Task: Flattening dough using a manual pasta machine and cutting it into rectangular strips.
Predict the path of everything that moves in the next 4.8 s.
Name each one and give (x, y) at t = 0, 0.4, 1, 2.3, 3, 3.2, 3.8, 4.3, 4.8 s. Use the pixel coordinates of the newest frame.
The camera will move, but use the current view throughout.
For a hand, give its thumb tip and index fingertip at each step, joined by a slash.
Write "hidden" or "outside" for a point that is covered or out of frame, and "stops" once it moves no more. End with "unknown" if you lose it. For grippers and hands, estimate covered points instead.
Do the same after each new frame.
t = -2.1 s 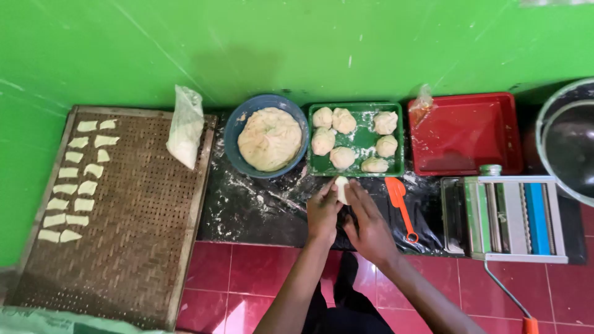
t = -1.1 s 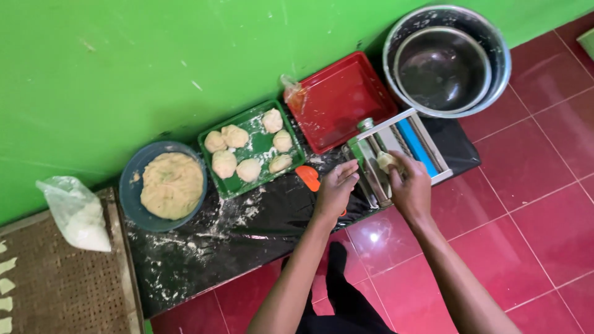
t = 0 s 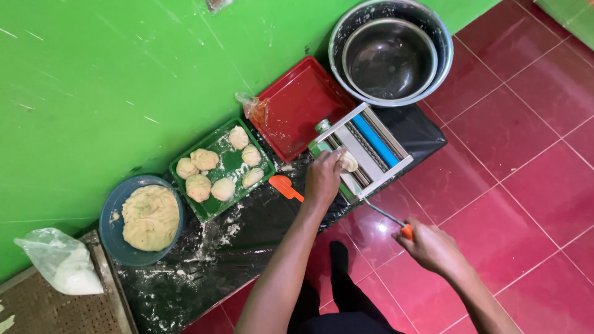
pasta machine crank with orange grip: (403, 226) (411, 199) (373, 217) (404, 222) (407, 201) (400, 201) (366, 223) (362, 238) (404, 213)
left hand: (341, 162)/(344, 149) (346, 169)/(346, 148) (352, 169)/(355, 153) (347, 169)/(341, 152) (341, 176)/(342, 161) (341, 181)/(346, 166) (342, 184)/(348, 164) (338, 180)/(332, 157) (316, 159)/(327, 155)
right hand: (394, 237)/(407, 233) (410, 202)/(421, 199) (367, 227)/(374, 225) (401, 225)/(410, 225) (406, 201)/(418, 197) (402, 205)/(408, 206) (363, 232)/(367, 227) (358, 248)/(364, 246) (406, 223)/(413, 218)

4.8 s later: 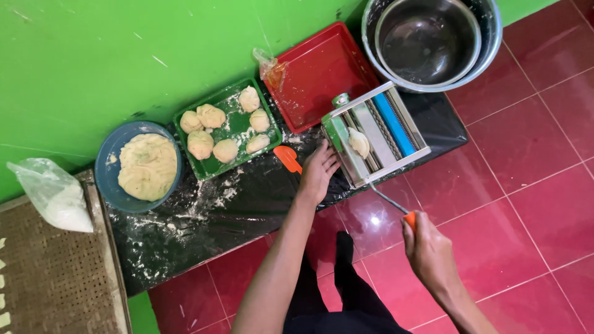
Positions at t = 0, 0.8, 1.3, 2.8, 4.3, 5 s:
pasta machine crank with orange grip: (405, 212) (381, 206) (351, 225) (388, 196) (414, 192) (362, 211)
left hand: (323, 144)/(334, 143) (346, 154)/(344, 143) (343, 154)/(341, 142) (342, 150)/(340, 143) stops
right hand: (404, 223)/(412, 219) (379, 214)/(388, 213) (343, 236)/(350, 236) (390, 202)/(396, 201) (416, 200)/(425, 196) (357, 219)/(362, 217)

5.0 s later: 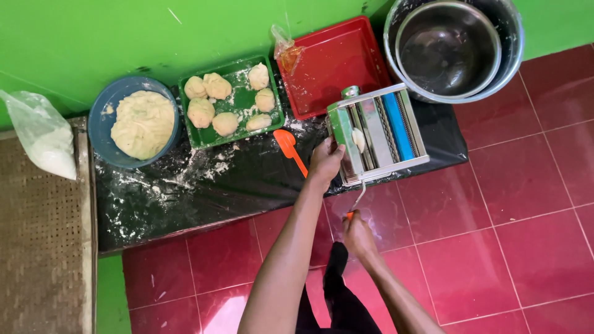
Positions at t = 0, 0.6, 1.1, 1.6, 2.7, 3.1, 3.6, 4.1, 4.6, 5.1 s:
pasta machine crank with orange grip: (352, 211) (357, 224) (409, 207) (381, 204) (357, 222) (401, 211) (373, 206) (369, 206) stops
left hand: (343, 145)/(345, 136) (339, 147)/(342, 136) (340, 149)/(342, 134) (339, 148)/(345, 137) (336, 145)/(340, 139) (316, 130)/(344, 130) (315, 126)/(344, 125) (335, 134)/(345, 135) (344, 139)/(351, 143) (338, 149)/(340, 143)
right hand: (346, 217)/(351, 216) (352, 235)/(352, 236) (408, 214)/(417, 212) (379, 210)/(386, 209) (349, 232)/(352, 236) (400, 217)/(405, 222) (370, 212)/(372, 212) (363, 211)/(368, 213) stops

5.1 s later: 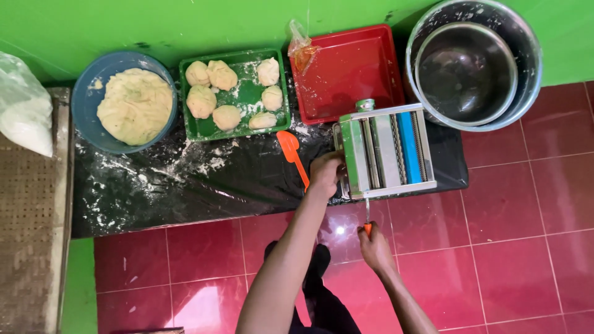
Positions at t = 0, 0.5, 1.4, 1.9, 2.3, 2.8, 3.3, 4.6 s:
small piece of dough: hidden (329, 167) (338, 162) (327, 168) (297, 160) (257, 181) (247, 188) (213, 197)
pasta machine crank with orange grip: (368, 224) (371, 227) (373, 235) stops
left hand: (343, 159)/(346, 152) (307, 164)/(309, 153) (327, 177)/(313, 177) (316, 162)/(315, 162) (280, 161)/(282, 161) (225, 192)/(228, 182) (210, 193)/(213, 182) (207, 195)/(205, 188)
right hand: (362, 228)/(366, 229) (364, 233)/(367, 233) (334, 184)/(330, 181) (346, 168)/(340, 163) (316, 160)/(315, 154) (284, 184)/(280, 188) (283, 181)/(281, 180) (214, 195)/(212, 178)

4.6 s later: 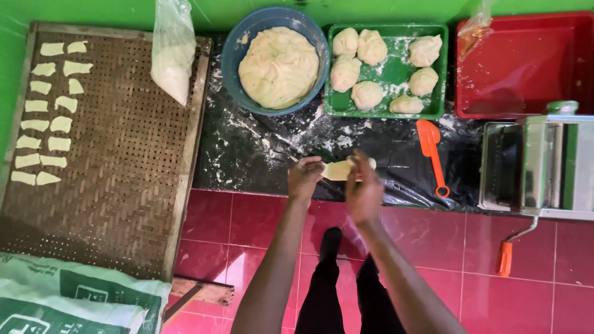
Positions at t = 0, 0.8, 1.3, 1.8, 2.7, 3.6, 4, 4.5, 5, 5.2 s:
small piece of dough: (340, 170) (342, 169) (348, 167) (364, 153) (360, 153) (363, 150) (364, 146) (369, 146) (358, 153) (381, 150)
left hand: (323, 167)/(320, 159) (331, 168)/(325, 160) (335, 173)/(332, 162) (345, 168)/(348, 149) (351, 175)/(357, 167) (348, 152)/(341, 138) (359, 164)/(355, 141) (364, 145)/(362, 133) (357, 149)/(355, 143) (381, 141)/(377, 139)
right hand: (354, 169)/(357, 150) (355, 167)/(360, 169) (364, 160)/(360, 160) (385, 142)/(383, 138) (368, 185)/(368, 165) (378, 155)/(380, 132) (367, 172)/(365, 140) (393, 159)/(394, 137) (448, 213)/(446, 197) (502, 238)/(517, 227)

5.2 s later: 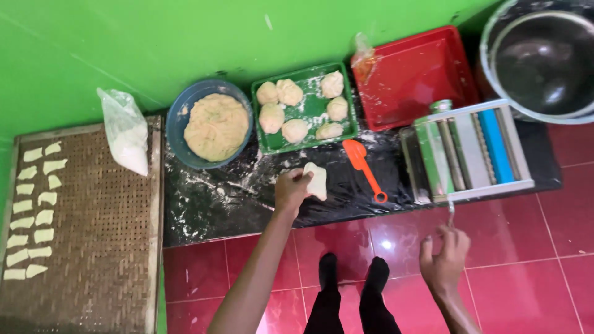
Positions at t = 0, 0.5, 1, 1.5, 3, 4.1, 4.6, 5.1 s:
small piece of dough: (316, 181) (416, 154) (437, 153) (439, 152) (434, 153) (428, 150) stops
pasta machine crank with orange grip: (451, 220) (436, 226) (435, 226) (434, 225) (478, 236) (428, 220) (400, 230) (429, 239)
left hand: (312, 173)/(312, 172) (413, 145)/(406, 139) (438, 146)/(429, 135) (441, 148)/(431, 134) (435, 151)/(425, 137) (431, 151)/(417, 139) (432, 153)/(413, 143) (434, 153)/(405, 143)
right hand: (427, 235)/(434, 223) (433, 232)/(438, 230) (433, 233)/(438, 230) (433, 232)/(437, 229) (478, 246)/(479, 247) (425, 227)/(430, 224) (395, 238)/(397, 236) (420, 245)/(424, 256)

